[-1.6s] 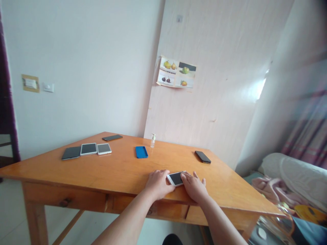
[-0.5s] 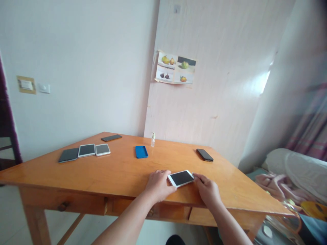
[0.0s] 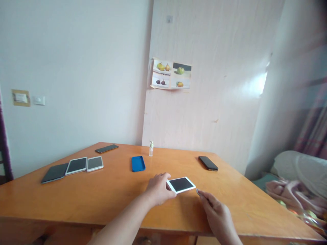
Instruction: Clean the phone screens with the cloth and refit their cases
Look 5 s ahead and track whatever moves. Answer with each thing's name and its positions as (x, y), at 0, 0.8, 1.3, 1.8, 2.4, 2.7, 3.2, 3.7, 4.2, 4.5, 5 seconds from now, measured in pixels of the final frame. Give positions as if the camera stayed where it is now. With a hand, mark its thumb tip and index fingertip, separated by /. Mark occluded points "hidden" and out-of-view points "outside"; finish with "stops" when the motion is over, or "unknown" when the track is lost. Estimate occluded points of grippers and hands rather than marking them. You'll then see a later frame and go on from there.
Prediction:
white smartphone: (181, 184) (173, 171) (173, 171) (172, 172) (172, 172) (175, 171) (176, 171) (175, 171) (174, 171) stops
grey cleaning cloth: (198, 193) (182, 169) (172, 173) (171, 173) (173, 171) hidden hidden hidden hidden (175, 171) (176, 169)
left hand: (173, 195)/(171, 181) (168, 178)/(166, 171) (168, 179)/(166, 172) (168, 179)/(167, 172) (169, 179)/(167, 172) (168, 177)/(167, 171) (168, 177)/(167, 170) (168, 177)/(167, 172) stops
right hand: (201, 197)/(198, 194) (184, 170)/(181, 172) (175, 173)/(172, 176) (175, 173)/(171, 175) (174, 172)/(170, 170) (165, 173)/(162, 173) (165, 174)/(162, 173) (166, 174)/(164, 172) (171, 173)/(170, 170) (176, 170)/(173, 171) (178, 170)/(177, 171)

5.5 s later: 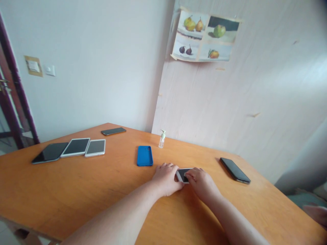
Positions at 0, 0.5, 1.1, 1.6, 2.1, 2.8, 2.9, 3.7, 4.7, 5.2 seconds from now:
grey cleaning cloth: (186, 176) (183, 176) (189, 172) (189, 174) (184, 175) (199, 175) (197, 176) (186, 178) (181, 177) (177, 176)
right hand: (190, 175)/(187, 179) (191, 180)/(184, 180) (193, 174)/(189, 175) (193, 175)/(189, 178) (189, 177)/(185, 180) (202, 176)/(201, 179) (199, 177)/(199, 180) (191, 179)/(190, 182) (185, 179)/(182, 184) (181, 181)/(174, 179)

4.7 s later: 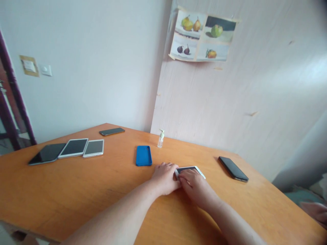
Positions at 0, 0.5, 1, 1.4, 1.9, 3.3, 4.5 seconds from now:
right hand: (184, 178)/(181, 183) (180, 180)/(173, 178) (182, 178)/(178, 173) (186, 175)/(184, 173) (183, 176)/(179, 173) (180, 175)/(176, 172) (185, 175)/(181, 174)

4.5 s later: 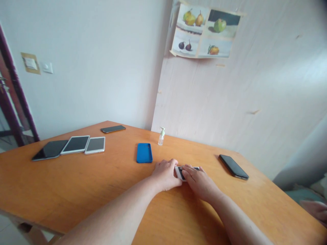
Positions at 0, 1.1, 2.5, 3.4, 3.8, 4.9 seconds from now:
right hand: (185, 173)/(181, 172) (187, 171)/(183, 169) (180, 172)/(177, 168) (192, 177)/(185, 170) (191, 175)/(185, 170) (185, 175)/(182, 170)

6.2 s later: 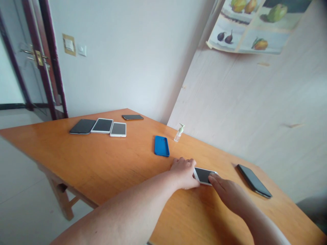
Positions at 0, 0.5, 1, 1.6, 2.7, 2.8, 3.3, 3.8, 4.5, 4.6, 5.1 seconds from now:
grey cleaning cloth: hidden (214, 178) (212, 179) (217, 182) (215, 179) (207, 176) (206, 176) (208, 173) hidden hidden hidden
right hand: (210, 180)/(207, 177) (213, 182)/(209, 179) (215, 187)/(208, 182) (217, 185)/(212, 189) (215, 181)/(210, 183) (210, 182)/(203, 180) (208, 179)/(203, 177) (208, 176)/(204, 177) (200, 178)/(193, 172) (205, 176)/(198, 172) (202, 175)/(196, 170)

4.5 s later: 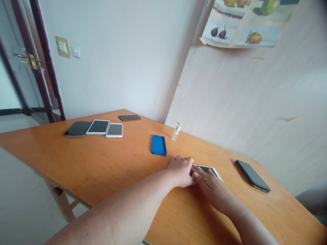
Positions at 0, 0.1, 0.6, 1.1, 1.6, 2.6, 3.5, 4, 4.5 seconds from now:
grey cleaning cloth: hidden hidden hidden hidden hidden hidden hidden (202, 170) (214, 170)
right hand: (197, 175)/(190, 169) (202, 173)/(196, 169) (199, 172)/(193, 168) (197, 170)/(191, 166) (196, 170)/(189, 165) (195, 170)/(189, 165) (200, 175)/(197, 169) (205, 177)/(200, 174) (216, 165)/(214, 165)

